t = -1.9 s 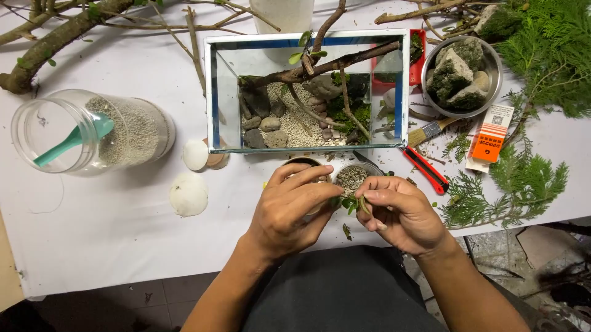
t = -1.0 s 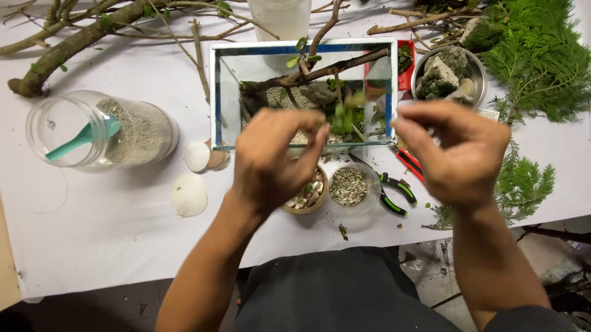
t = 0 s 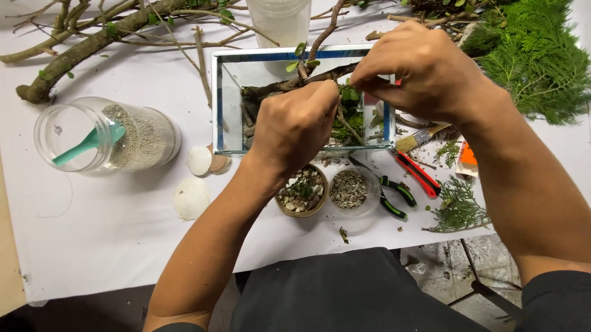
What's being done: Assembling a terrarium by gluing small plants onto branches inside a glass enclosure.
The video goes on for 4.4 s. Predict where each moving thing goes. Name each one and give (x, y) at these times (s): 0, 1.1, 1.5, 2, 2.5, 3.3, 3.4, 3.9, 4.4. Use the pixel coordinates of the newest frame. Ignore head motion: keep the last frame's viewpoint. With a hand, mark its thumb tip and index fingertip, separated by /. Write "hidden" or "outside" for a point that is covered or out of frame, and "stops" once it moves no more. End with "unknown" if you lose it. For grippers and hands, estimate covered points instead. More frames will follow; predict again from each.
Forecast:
small green leafy sprig: (349, 92) (338, 79) (338, 79) (336, 83) (336, 78) stops
left hand: (327, 88)/(323, 113) (337, 115)/(323, 112) (341, 117)/(325, 112) (338, 112)/(322, 115) (341, 115)/(323, 114) (343, 116)/(324, 99) (343, 114)/(325, 93) (341, 115)/(323, 98) (342, 114)/(322, 107)
right hand: (360, 87)/(355, 86) (359, 63)/(366, 76) (359, 63)/(364, 76) (357, 63)/(361, 74) (350, 64)/(357, 75) (360, 75)/(345, 73) (360, 74)/(344, 70) (362, 75)/(345, 72) (360, 75)/(338, 67)

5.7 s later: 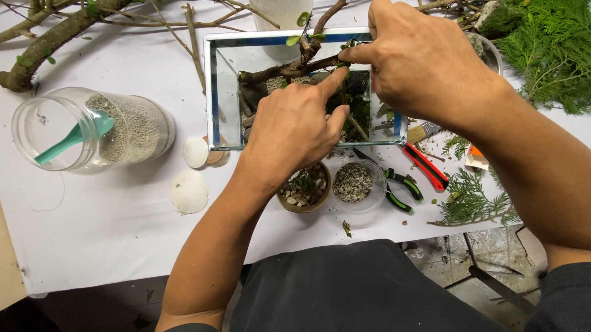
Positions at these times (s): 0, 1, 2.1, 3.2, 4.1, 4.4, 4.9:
left hand: (344, 105)/(341, 67) (309, 83)/(318, 82) (317, 85)/(313, 104) (338, 82)/(332, 73) (336, 89)/(337, 56) stops
right hand: (373, 59)/(345, 56) (374, 66)/(345, 55) (378, 68)/(346, 57) (373, 69)/(344, 55) (372, 63)/(350, 51) (368, 68)/(355, 47) (376, 55)/(377, 52)

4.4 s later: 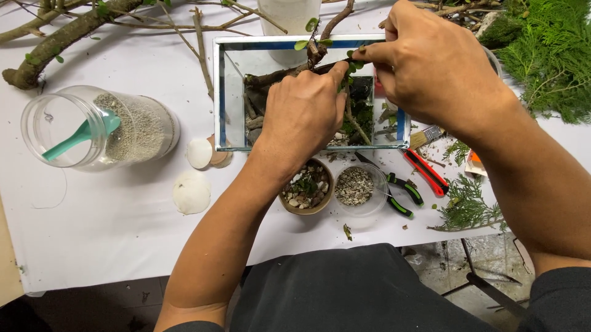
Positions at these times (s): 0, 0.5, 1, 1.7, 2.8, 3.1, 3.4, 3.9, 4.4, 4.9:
metal tweezers: hidden hidden hidden (429, 169) hidden hidden (400, 80) (380, 58) (387, 55) (392, 192)
right hand: (372, 74)/(360, 54) (381, 62)/(381, 59) (453, 58)/(442, 49) (414, 175)/(420, 165) (354, 200)/(353, 193) (392, 213)/(394, 208) (412, 81)/(417, 88) (372, 50)/(369, 49) (372, 49)/(376, 49) (375, 192)/(384, 186)

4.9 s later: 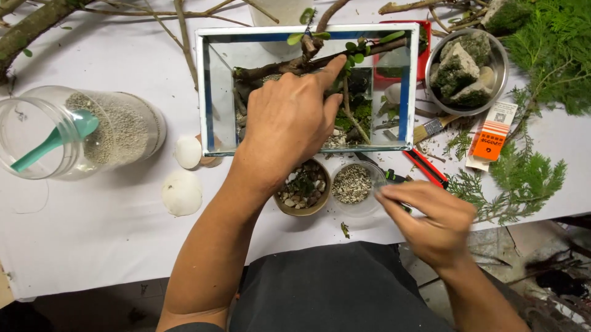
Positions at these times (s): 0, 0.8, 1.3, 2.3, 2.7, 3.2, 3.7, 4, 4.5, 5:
small green leafy sprig: (356, 53) (356, 53) (355, 53) (354, 54) (352, 55) (352, 55) (346, 62) (353, 61) stops
metal tweezers: (392, 198) (379, 197) (369, 202) (450, 198) (388, 62) (385, 64) (386, 62) (388, 64) (390, 67) (392, 67)
left hand: (336, 94)/(336, 54) (338, 95)/(339, 54) (337, 95)/(340, 54) (337, 95)/(338, 55) (336, 96)/(337, 56) (334, 97)/(338, 59) (336, 85)/(322, 98) (342, 77)/(348, 44) (350, 82)/(343, 57) (351, 85)/(346, 44)
right hand: (374, 197)/(383, 191) (366, 185)/(366, 183) (354, 191)/(356, 188) (429, 191)/(438, 195) (373, 53)/(369, 49) (377, 57)/(363, 53) (369, 62)/(360, 58) (373, 58)/(361, 56) (378, 59)/(368, 60) (376, 58)/(366, 57)

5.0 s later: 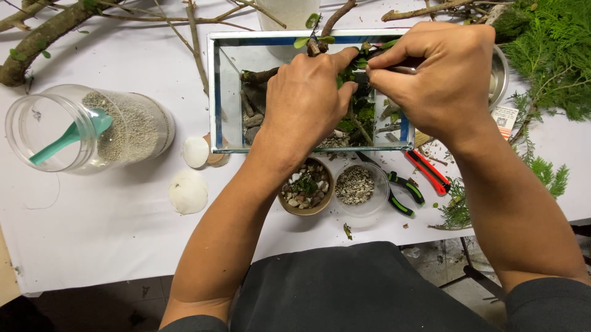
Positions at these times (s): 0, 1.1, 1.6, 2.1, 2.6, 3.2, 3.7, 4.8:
metal tweezers: (394, 68) (392, 65) (392, 62) (482, 117) (414, 190) (392, 190) (376, 192) (356, 85)
left hand: (354, 86)/(350, 48) (351, 89)/(343, 50) (348, 91)/(340, 67) (351, 89)/(341, 63) (352, 89)/(343, 57) (352, 89)/(346, 50) (348, 168)/(345, 172) (352, 94)/(337, 111)
right hand: (378, 60)/(370, 59) (375, 60)/(369, 62) (374, 61)/(366, 63) (446, 113)/(475, 108) (394, 193)/(395, 189) (378, 195)/(378, 181) (361, 195)/(360, 186) (432, 197)/(433, 198)

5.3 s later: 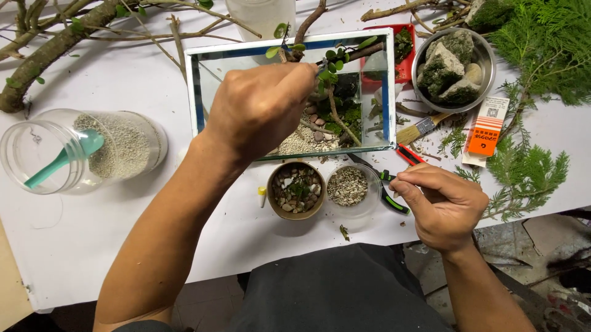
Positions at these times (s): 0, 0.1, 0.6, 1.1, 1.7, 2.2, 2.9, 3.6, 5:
small white glue bottle: (377, 97) (377, 97) (377, 97) (377, 97) (377, 97) (377, 97) (384, 98) (374, 99) (350, 81)
left hand: (272, 80)/(292, 101) (298, 68)/(292, 104) (286, 81)/(298, 100) (286, 78)/(297, 97) (273, 85)/(296, 96) (278, 77)/(295, 93) (281, 78)/(294, 92) (285, 73)/(295, 88) (281, 75)/(286, 95)
right hand: (392, 181)/(402, 177) (390, 181)/(399, 176) (390, 178)/(398, 176) (393, 178)/(402, 173) (406, 122)/(421, 107) (379, 94)/(400, 86) (391, 95)/(397, 94) (370, 100)/(378, 89) (345, 83)/(352, 73)

